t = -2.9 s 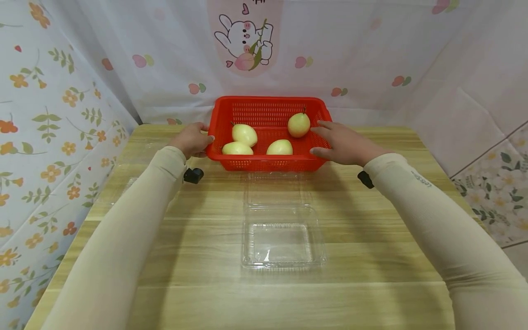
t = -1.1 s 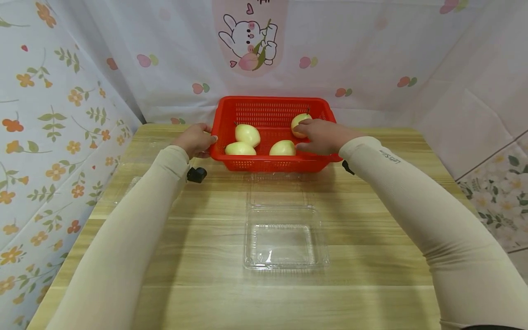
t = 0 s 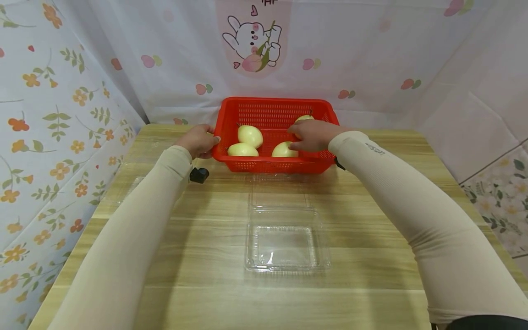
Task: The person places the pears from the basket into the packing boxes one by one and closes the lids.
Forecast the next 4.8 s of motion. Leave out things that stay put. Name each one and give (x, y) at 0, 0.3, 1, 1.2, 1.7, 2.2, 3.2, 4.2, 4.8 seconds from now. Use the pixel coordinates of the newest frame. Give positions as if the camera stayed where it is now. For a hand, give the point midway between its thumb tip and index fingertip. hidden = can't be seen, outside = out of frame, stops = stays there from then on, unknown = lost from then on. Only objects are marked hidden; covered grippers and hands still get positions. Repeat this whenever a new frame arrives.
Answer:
pale yellow pear: (285, 151) (285, 151) (285, 151) (285, 151) (285, 151) (285, 151) (284, 150) (289, 146) (295, 143)
right hand: (292, 144) (288, 142) (280, 142) (280, 143) (279, 143) (280, 147) (285, 153) (288, 151) (295, 146)

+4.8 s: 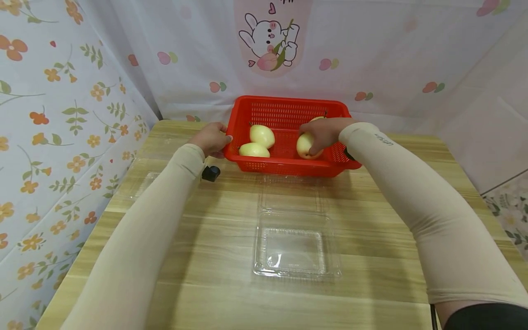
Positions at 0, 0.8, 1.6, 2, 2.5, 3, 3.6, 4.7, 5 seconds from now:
pale yellow pear: (309, 145) (313, 146) (318, 143) (319, 143) (319, 146) (318, 145) (316, 149) (314, 161) (315, 164)
right hand: (308, 148) (314, 146) (318, 145) (320, 144) (320, 146) (319, 146) (318, 150) (315, 164) (315, 165)

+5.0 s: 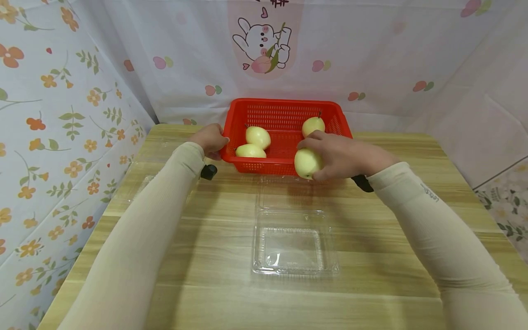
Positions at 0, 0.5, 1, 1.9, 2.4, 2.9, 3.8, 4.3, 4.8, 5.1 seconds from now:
pale yellow pear: (309, 163) (314, 168) (317, 174) (316, 195) (312, 207) (308, 225) (307, 247) (306, 250) stops
right hand: (310, 164) (315, 171) (319, 176) (316, 199) (313, 210) (308, 228) (307, 250) stops

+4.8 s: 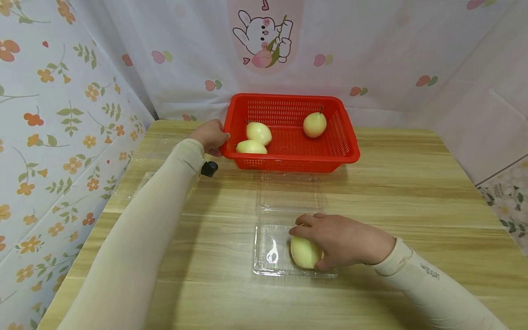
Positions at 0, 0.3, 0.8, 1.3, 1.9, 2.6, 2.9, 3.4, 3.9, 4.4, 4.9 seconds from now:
right hand: (309, 250) (309, 249) (308, 245) (309, 236) (310, 217) (314, 200) (316, 193) (320, 176) (321, 163) (321, 149) (323, 134)

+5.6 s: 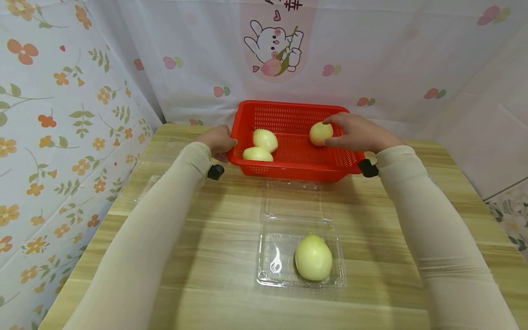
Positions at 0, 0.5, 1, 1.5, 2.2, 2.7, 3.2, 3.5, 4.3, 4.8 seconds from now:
right hand: (328, 134) (322, 130) (321, 128) (319, 130) (317, 131) (315, 134) (315, 136) (316, 136) (316, 141) (317, 144)

